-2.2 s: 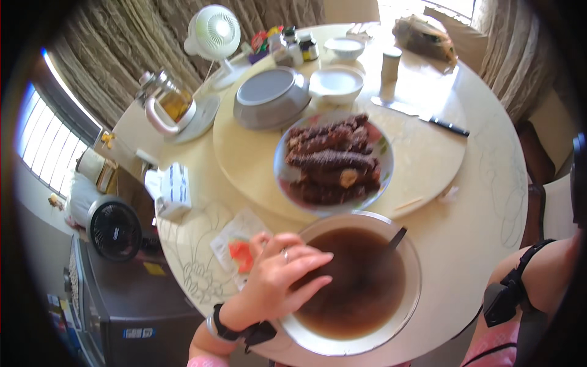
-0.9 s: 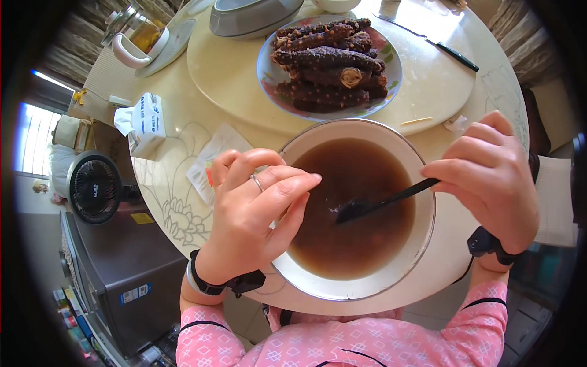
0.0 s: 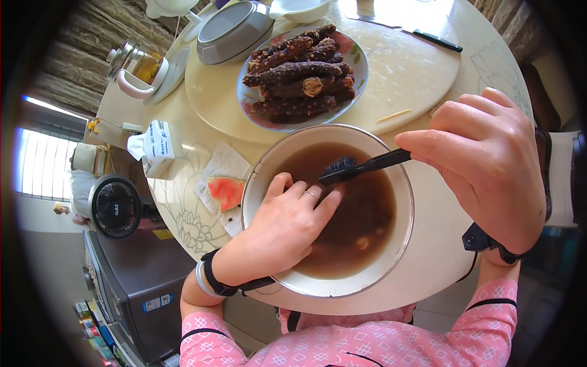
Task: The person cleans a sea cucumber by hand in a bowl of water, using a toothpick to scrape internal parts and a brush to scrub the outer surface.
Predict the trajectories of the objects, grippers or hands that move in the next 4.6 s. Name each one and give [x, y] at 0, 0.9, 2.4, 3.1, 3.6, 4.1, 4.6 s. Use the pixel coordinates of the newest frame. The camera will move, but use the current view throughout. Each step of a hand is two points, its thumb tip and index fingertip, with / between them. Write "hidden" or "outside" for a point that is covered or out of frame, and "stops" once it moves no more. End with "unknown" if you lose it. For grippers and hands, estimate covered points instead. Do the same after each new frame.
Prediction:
black scrubbing brush: [369, 165] [371, 164] [353, 200] [350, 204] [350, 195] [359, 197] [330, 208]
dark spiky sea cucumber: hidden [320, 222] [312, 215] [312, 209] [306, 217] [307, 217] [311, 221]
left hand: [306, 239]/[333, 190] [301, 234]/[311, 213] [298, 228]/[308, 206] [300, 228]/[299, 206] [295, 230]/[301, 209] stops
right hand: [428, 157]/[421, 141] [428, 153]/[424, 139] [379, 185]/[379, 165] [378, 184]/[376, 163] [376, 179]/[373, 159] [378, 182]/[375, 163] [362, 189]/[358, 169]

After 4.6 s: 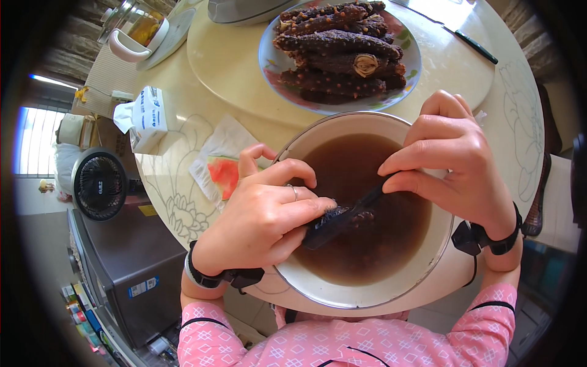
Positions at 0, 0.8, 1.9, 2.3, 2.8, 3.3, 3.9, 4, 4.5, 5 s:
black scrubbing brush: [359, 207] [409, 182] [383, 194] [392, 190] [408, 182] [388, 177] [370, 184] [382, 187] [382, 197] [361, 202]
dark spiky sea cucumber: [334, 218] [327, 203] [332, 209] [332, 207] [330, 198] [315, 200] [317, 207] [321, 211] [326, 212] [318, 218]
left hand: [313, 228]/[328, 208] [317, 218]/[331, 194] [317, 220]/[336, 199] [319, 221]/[333, 196] [323, 215]/[330, 191] [325, 220]/[320, 202] [309, 220]/[324, 198] [306, 219]/[329, 199] [306, 217]/[332, 200] [294, 217]/[331, 202]
right hand: [399, 191]/[401, 170] [446, 179]/[452, 157] [408, 179]/[411, 162] [419, 178]/[422, 159] [431, 185]/[431, 162] [429, 168]/[427, 139] [407, 174]/[406, 151] [414, 177]/[412, 156] [410, 180]/[410, 166] [396, 187]/[395, 169]

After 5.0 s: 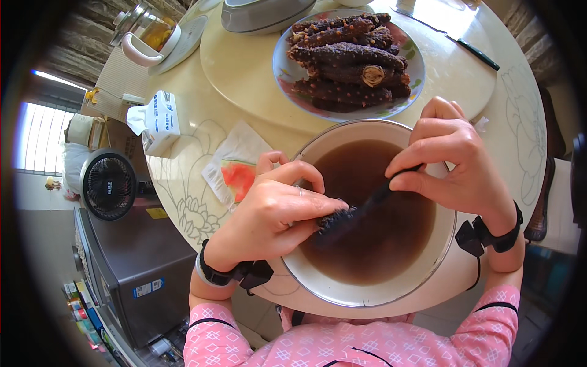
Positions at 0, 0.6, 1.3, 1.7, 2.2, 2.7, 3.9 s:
black scrubbing brush: [369, 205] [385, 209] [386, 204] [371, 199] [388, 204] [382, 202] [386, 217]
left hand: [305, 220]/[340, 206] [312, 223]/[342, 208] [325, 229]/[338, 199] [318, 228]/[334, 206] [318, 232]/[341, 210] [317, 233]/[337, 214] [327, 225]/[338, 208]
right hand: [402, 191]/[401, 174] [413, 198]/[414, 182] [411, 195]/[418, 175] [401, 191]/[408, 172] [412, 193]/[416, 177] [406, 191]/[409, 174] [409, 205]/[416, 184]

